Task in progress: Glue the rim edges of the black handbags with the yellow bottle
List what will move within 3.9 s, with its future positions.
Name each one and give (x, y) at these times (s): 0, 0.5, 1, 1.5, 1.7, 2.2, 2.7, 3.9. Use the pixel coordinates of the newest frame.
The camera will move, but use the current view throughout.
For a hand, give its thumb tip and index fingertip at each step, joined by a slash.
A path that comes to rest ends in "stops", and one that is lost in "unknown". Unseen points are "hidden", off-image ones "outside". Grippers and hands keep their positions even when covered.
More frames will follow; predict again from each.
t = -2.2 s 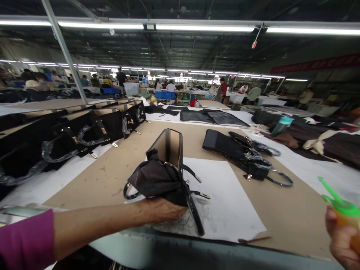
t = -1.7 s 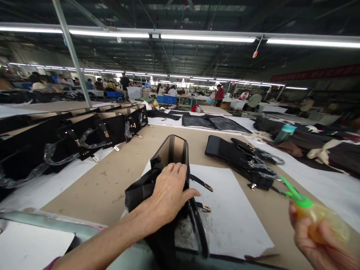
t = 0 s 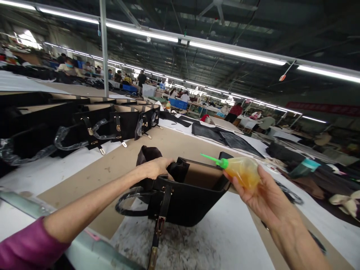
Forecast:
yellow glue bottle with green nozzle: (242, 173) (234, 168) (235, 169) (243, 171) (252, 177) (294, 201) (275, 199) (274, 211)
black handbag with wrapped handles: (181, 192) (182, 191) (184, 193) (186, 193) (187, 197) (155, 217) (159, 227) (163, 235)
right hand: (254, 167)/(238, 160) (234, 168)/(232, 163) (234, 172)/(233, 163) (239, 173)/(240, 163) (247, 178)/(249, 167) (287, 207)/(289, 183) (271, 202)/(281, 184) (268, 213)/(276, 196)

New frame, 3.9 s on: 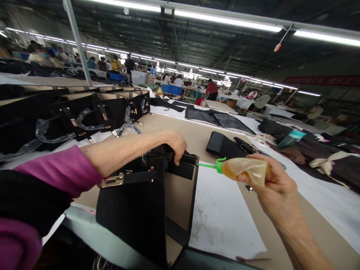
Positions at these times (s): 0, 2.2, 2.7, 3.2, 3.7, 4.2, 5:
yellow glue bottle with green nozzle: (244, 170) (228, 236) (213, 201) (213, 191) (208, 188) (208, 193) (206, 203)
black handbag with wrapped handles: (147, 202) (151, 205) (154, 182) (156, 164) (152, 170) (146, 181) (144, 190)
right hand: (238, 172)/(248, 158) (225, 238)/(227, 220) (213, 205)/(216, 192) (209, 192)/(216, 183) (206, 188)/(211, 181) (205, 194)/(209, 186) (204, 203)/(208, 195)

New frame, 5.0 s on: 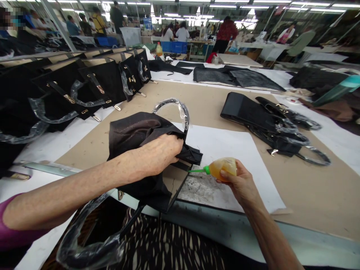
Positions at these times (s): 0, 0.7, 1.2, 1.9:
yellow glue bottle with green nozzle: (222, 170) (223, 181) (224, 194) (228, 199)
right hand: (220, 170)/(224, 162) (220, 182)/(223, 172) (220, 197)/(223, 181) (222, 200)/(223, 186)

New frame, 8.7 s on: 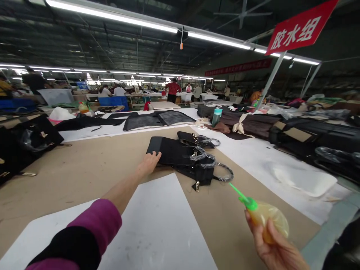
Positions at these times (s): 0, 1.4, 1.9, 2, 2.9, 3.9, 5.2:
yellow glue bottle with green nozzle: (268, 222) (261, 248) hidden hidden hidden hidden hidden
left hand: (155, 163)/(160, 152) outside unknown
right hand: (258, 226)/(258, 212) outside/(236, 217) unknown

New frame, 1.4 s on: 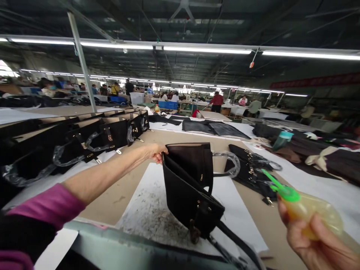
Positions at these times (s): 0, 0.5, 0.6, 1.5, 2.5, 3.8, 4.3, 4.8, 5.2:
yellow glue bottle with green nozzle: (312, 216) (223, 164) (209, 160) (227, 164) (226, 163) hidden hidden (225, 164) (239, 171)
black handbag with wrapped handles: (190, 187) (182, 192) (182, 190) (188, 187) hidden hidden hidden (172, 188) (174, 183)
left hand: (167, 154)/(166, 156) (171, 183)/(179, 193) (175, 185)/(183, 198) (192, 173)/(178, 173) unknown
right hand: (299, 220)/(294, 201) (218, 161)/(218, 158) (204, 157)/(208, 155) (224, 160)/(222, 156) (222, 161)/(221, 155) unknown

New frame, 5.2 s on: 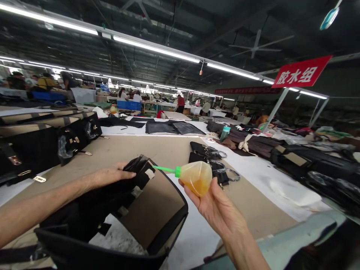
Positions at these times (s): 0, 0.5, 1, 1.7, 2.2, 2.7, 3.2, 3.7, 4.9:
yellow glue bottle with green nozzle: (196, 178) (198, 180) (204, 164) (210, 165) (207, 161) (206, 163) (211, 164) (206, 174) (199, 196)
black handbag with wrapped handles: (121, 218) (122, 223) (127, 223) (119, 241) (122, 238) (122, 238) (118, 236) (119, 234) (122, 231)
left hand: (139, 176)/(139, 179) (139, 176)/(140, 178) (139, 173)/(137, 176) (144, 181)/(149, 178) (150, 181)/(153, 179) (150, 181)/(155, 179) (149, 180)/(154, 179) (147, 184)/(152, 184) (148, 185)/(151, 186)
right hand: (212, 175)/(197, 170) (193, 190)/(203, 171) (201, 169)/(206, 152) (205, 171)/(209, 154) (203, 166)/(209, 150) (202, 171)/(208, 152) (206, 174)/(213, 152) (202, 180)/(207, 164) (198, 202)/(201, 187)

